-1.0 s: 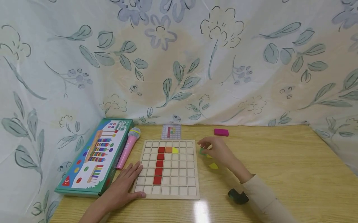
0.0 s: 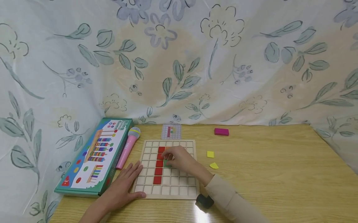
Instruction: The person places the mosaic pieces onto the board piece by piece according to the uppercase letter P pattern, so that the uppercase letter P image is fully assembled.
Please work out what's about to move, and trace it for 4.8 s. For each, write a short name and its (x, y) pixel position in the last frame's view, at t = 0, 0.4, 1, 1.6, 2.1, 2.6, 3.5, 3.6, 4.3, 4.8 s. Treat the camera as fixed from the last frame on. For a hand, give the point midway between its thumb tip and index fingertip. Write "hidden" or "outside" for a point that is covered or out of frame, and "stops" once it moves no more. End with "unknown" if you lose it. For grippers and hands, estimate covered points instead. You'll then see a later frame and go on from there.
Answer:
yellow quarter-circle tile: (214, 165) (214, 165) (213, 165) (212, 165) (213, 166) (212, 166) (177, 162) (175, 163) stops
right hand: (164, 162) (164, 163) (199, 155) (213, 164) (213, 167) (210, 166) (176, 159) (173, 160) (178, 156) (208, 154)

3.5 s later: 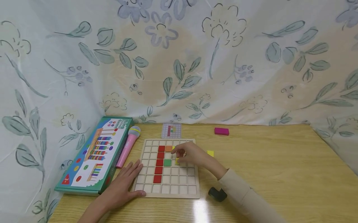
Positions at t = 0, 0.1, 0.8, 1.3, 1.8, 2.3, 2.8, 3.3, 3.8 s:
yellow square tile: (210, 153) (210, 153) (210, 153) (210, 153) (205, 155) (194, 154) (176, 155) stops
right hand: (176, 159) (173, 160) (178, 156) (208, 153) (203, 152) (189, 149) (171, 150) (172, 153) (172, 153)

